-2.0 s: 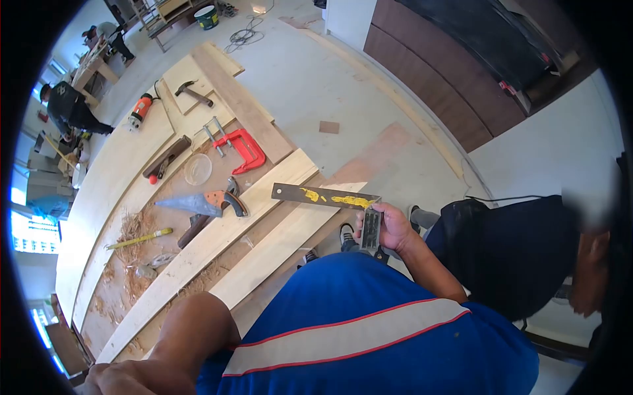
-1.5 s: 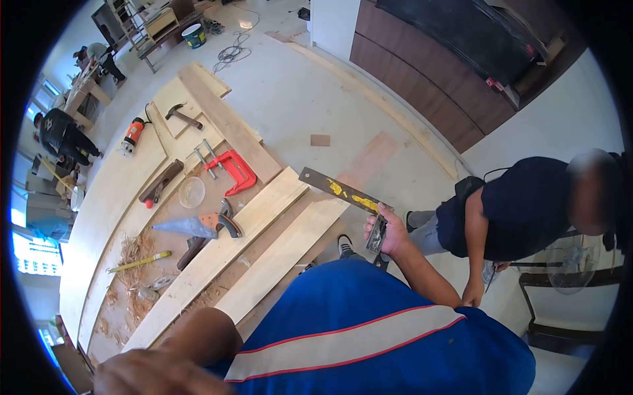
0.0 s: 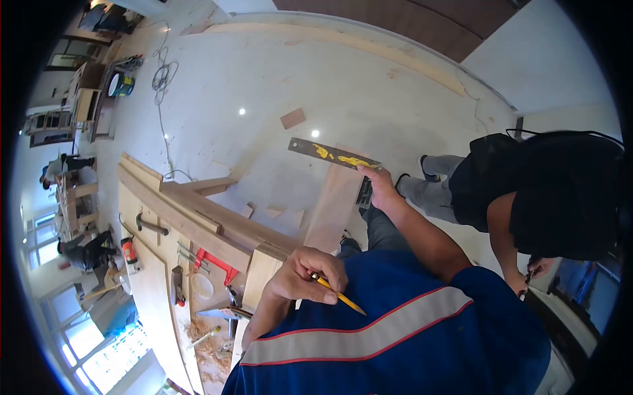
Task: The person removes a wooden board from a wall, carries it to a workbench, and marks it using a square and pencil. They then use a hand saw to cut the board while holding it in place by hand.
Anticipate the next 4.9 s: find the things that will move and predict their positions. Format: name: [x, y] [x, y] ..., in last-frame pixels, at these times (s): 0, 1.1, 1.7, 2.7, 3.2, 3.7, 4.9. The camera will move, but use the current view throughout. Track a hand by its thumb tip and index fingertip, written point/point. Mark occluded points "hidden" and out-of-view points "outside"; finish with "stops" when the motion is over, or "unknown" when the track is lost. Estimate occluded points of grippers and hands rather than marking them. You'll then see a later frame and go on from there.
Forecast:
metal try square with yellow markings: [344, 159] [345, 158] [345, 158] [357, 161] [358, 160] [355, 160] [350, 158]
yellow pencil: [339, 295] hidden [312, 152] [346, 144] [346, 145] [340, 143] [334, 140]

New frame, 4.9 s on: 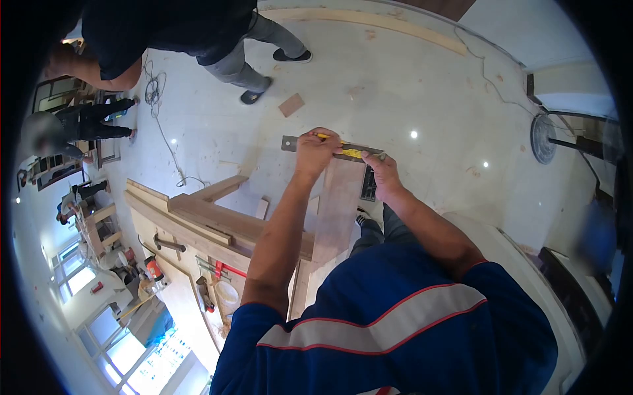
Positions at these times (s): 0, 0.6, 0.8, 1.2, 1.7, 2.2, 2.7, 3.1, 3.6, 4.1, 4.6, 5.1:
metal try square with yellow markings: [348, 152] [345, 152] [309, 146] [343, 151] [345, 151] [344, 151] [353, 153] [345, 153] [334, 251] [269, 343] [274, 343] [233, 319]
yellow pencil: [325, 136] [321, 135] [344, 139] [291, 132] [302, 134] [306, 134] [334, 137] [293, 183] [304, 259] hidden hidden hidden
long narrow wooden board: [334, 225] [334, 225] [334, 225] [334, 225] [334, 225] [334, 225] [334, 225] [334, 225] [334, 225] [324, 308] [317, 319] [306, 353]
left hand: [339, 140]/[340, 141] [332, 140]/[334, 141] [353, 142]/[354, 144] [302, 135]/[303, 136] [315, 136]/[317, 137] [321, 136]/[322, 138] [341, 142]/[341, 144] [302, 178]/[300, 171] [322, 277]/[307, 265] [277, 346]/[275, 344] [285, 344]/[285, 345] [241, 321]/[246, 319]
right hand: [363, 153]/[361, 153] [364, 153]/[362, 154] [363, 153]/[360, 154] [364, 153]/[363, 153] [364, 154]/[363, 153] [364, 152]/[363, 153] [364, 153]/[362, 153] [367, 160]/[365, 161] [345, 246]/[345, 246] [344, 144]/[356, 126] [324, 223]/[341, 211] [326, 255]/[334, 238]

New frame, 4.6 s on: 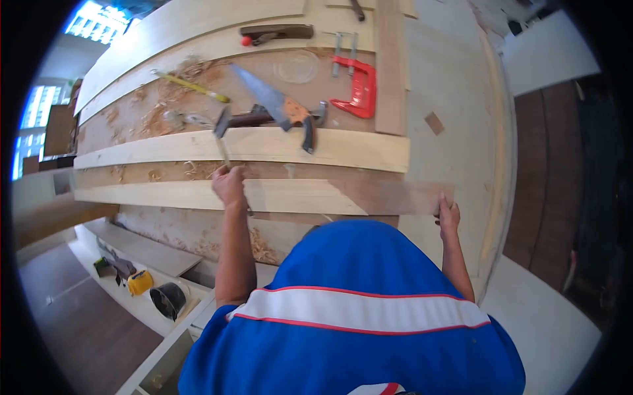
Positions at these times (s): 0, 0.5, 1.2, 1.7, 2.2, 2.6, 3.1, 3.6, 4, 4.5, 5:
metal try square with yellow markings: [223, 146] [245, 75] [244, 87] stops
yellow pencil: hidden hidden [189, 218] [203, 208] [178, 204] [216, 208] [166, 248] hidden hidden hidden hidden
long narrow wooden board: [272, 196] [200, 194] [181, 201] [183, 200] [177, 196] [199, 203] [269, 260] stops
left hand: [239, 167]/[234, 166] [257, 90]/[255, 97] [196, 197]/[196, 212] [215, 192]/[211, 206] [191, 188]/[187, 199] [218, 205]/[201, 206] [176, 257]/[161, 232] unknown
right hand: [443, 196]/[444, 206] [409, 200]/[417, 202] [406, 201]/[412, 181] [430, 196]/[435, 184] [388, 208]/[400, 184] [390, 213]/[397, 184] [411, 221]/[420, 188] [423, 217]/[434, 193] [411, 222]/[425, 201] [406, 221]/[418, 204] [408, 218]/[418, 202]

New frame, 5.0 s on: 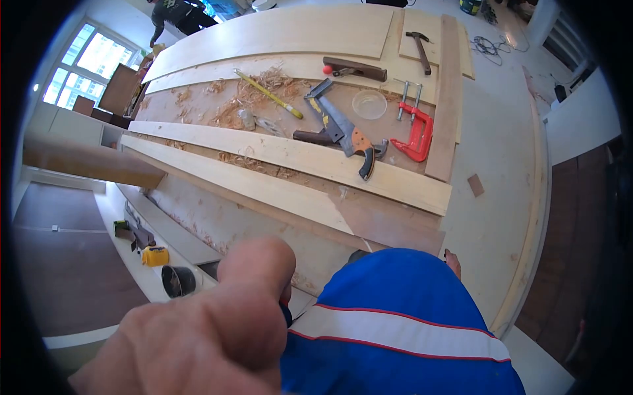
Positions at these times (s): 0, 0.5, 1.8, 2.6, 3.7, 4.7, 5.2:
long narrow wooden board: [267, 191] [350, 182] [397, 232] [345, 252] [340, 245] [339, 230] [338, 226]
hand saw with orange and black handle: [344, 128] [344, 128] [456, 263] [448, 272] [444, 265] [438, 288] [447, 259]
right hand: [436, 261]/[447, 249] [431, 257]/[438, 244] [444, 236]/[441, 242] [448, 220]/[436, 224] [448, 221]/[436, 225] [448, 222]/[434, 225] [452, 217]/[449, 222]

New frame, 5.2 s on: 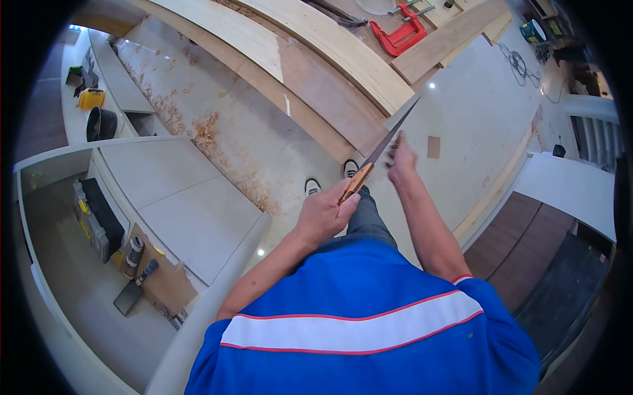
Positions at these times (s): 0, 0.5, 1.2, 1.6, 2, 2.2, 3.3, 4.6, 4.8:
long narrow wooden board: [259, 42] [267, 48] [269, 41] [272, 54] [277, 57] [275, 54] [270, 57] [277, 51] [278, 50]
hand saw with orange and black handle: [376, 155] [382, 156] [390, 151] [400, 129] [374, 159] [413, 101] [395, 128] [413, 97] [388, 146]
left hand: [353, 200]/[350, 182] [367, 189]/[360, 181] [377, 188]/[367, 177] [395, 150]/[385, 152] [362, 206]/[350, 193] [400, 145]/[390, 142] [396, 148]/[385, 147] [409, 141]/[397, 141] [387, 191]/[371, 183]
right hand: [401, 127]/[394, 134] [367, 133]/[330, 98] [369, 135]/[330, 95] [369, 133]/[329, 96] [368, 133]/[328, 96] [369, 133]/[329, 96] [373, 129]/[329, 97] unknown

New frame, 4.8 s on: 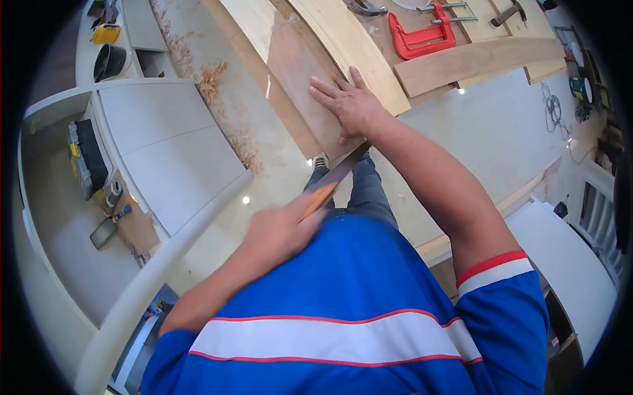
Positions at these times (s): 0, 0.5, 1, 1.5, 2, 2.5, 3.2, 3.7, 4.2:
hand saw with orange and black handle: [343, 168] [368, 149] [333, 174] [306, 199] [363, 153] [401, 118] [369, 150] [401, 118] [363, 152]
left hand: [320, 217]/[313, 200] [361, 168]/[354, 162] [303, 223]/[289, 206] [280, 253]/[271, 220] [351, 186]/[339, 175] [373, 161]/[363, 157] [365, 170]/[353, 165] [375, 163]/[364, 151] [352, 187]/[343, 174]

